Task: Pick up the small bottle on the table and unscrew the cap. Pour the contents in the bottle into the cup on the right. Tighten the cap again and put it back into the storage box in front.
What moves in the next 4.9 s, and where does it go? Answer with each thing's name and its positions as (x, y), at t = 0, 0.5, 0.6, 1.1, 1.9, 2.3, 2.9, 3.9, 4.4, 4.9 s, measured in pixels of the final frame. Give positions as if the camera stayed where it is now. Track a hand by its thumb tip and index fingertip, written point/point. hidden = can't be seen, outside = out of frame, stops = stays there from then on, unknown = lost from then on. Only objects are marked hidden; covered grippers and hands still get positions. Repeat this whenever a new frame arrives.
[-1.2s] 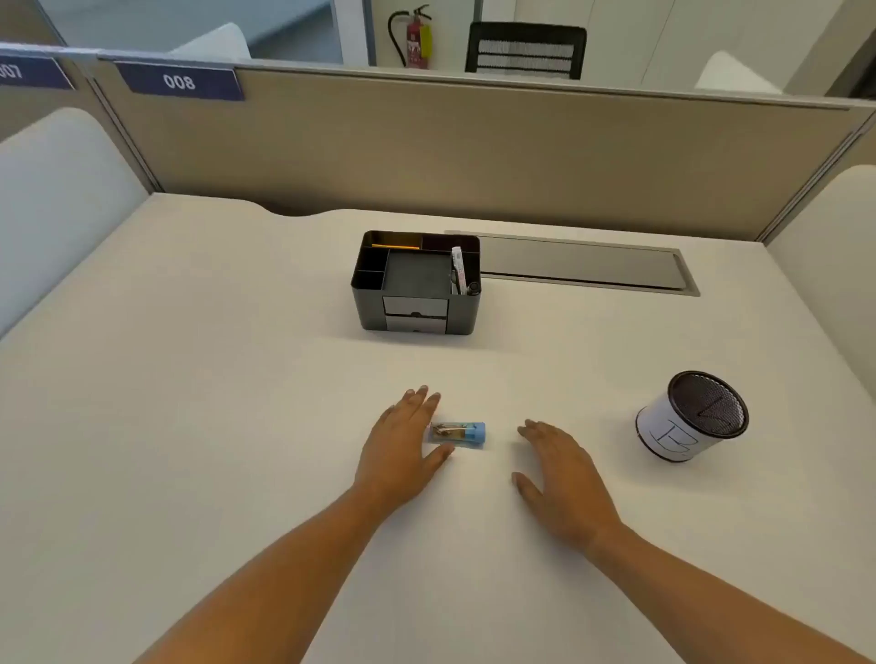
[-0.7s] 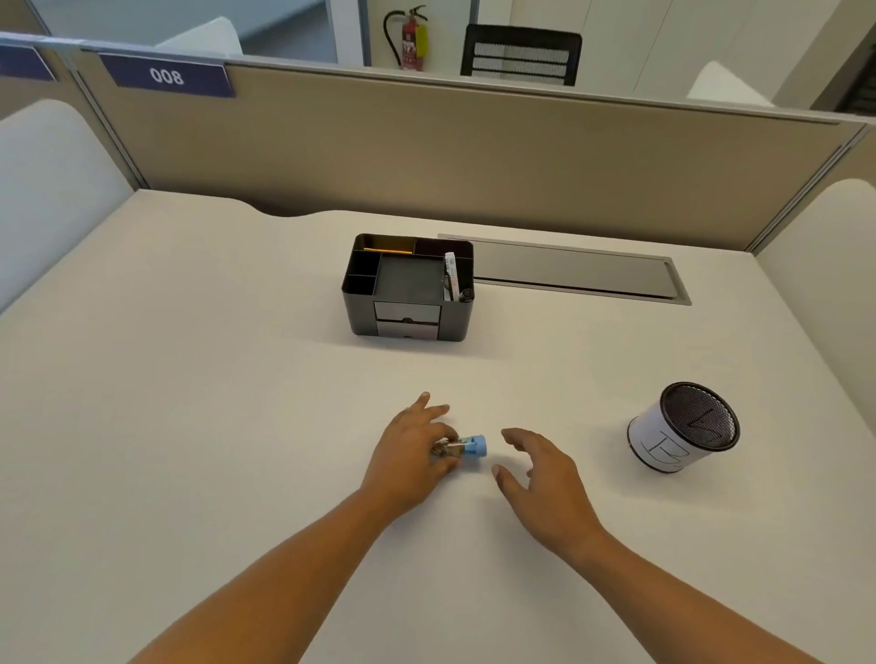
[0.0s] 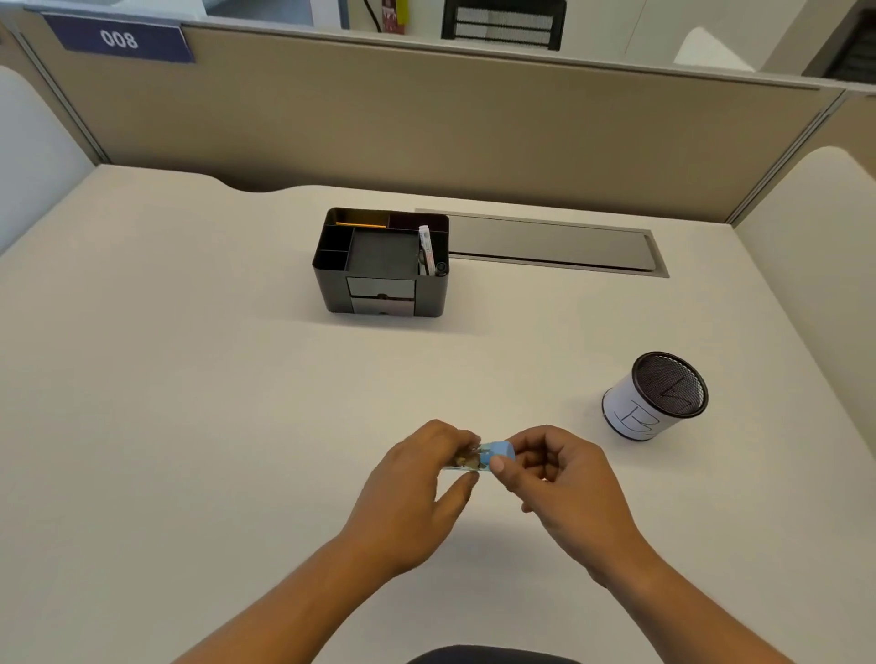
small clear bottle: (468, 457) hidden hidden hidden (496, 414) (539, 417) (651, 361) (523, 448) (453, 484) (439, 494)
blue bottle cap: (502, 453) (513, 452) (514, 451) (515, 452) (575, 445) (582, 482) (598, 487) (576, 451) (492, 472) (477, 482)
left hand: (476, 471)/(481, 442) (518, 494)/(509, 477) (522, 487)/(522, 482) (524, 489)/(520, 501) (497, 435)/(499, 420) (543, 433)/(548, 405) (653, 376)/(665, 352) (528, 466)/(519, 437) (464, 498)/(452, 468) (450, 508)/(447, 472)
right hand: (488, 457)/(497, 452) (476, 437)/(533, 466) (478, 433)/(537, 462) (482, 438)/(536, 456) (575, 409)/(587, 458) (582, 452)/(596, 494) (596, 451)/(596, 493) (562, 456)/(564, 445) (496, 487)/(485, 460) (481, 498)/(469, 466)

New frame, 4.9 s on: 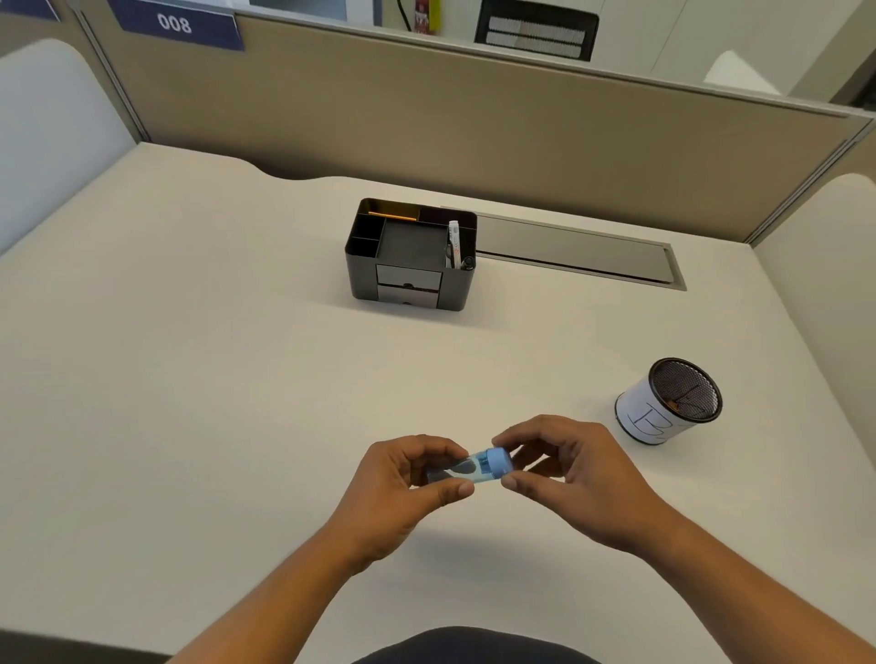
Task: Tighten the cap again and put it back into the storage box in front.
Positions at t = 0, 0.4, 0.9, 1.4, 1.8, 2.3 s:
small clear bottle: (464, 468) (464, 462) (457, 447) (418, 300) (405, 249) (405, 254)
blue bottle cap: (500, 461) (503, 456) (494, 447) (451, 297) (427, 251) (428, 257)
left hand: (473, 482)/(471, 450) (477, 477)/(478, 444) (467, 455)/(466, 426) (427, 307)/(425, 280) (410, 254)/(406, 234) (409, 262)/(410, 232)
right hand: (501, 477)/(493, 446) (506, 471)/(496, 440) (498, 459)/(490, 421) (531, 477)/(529, 439) (531, 465)/(526, 442) (529, 481)/(526, 442)

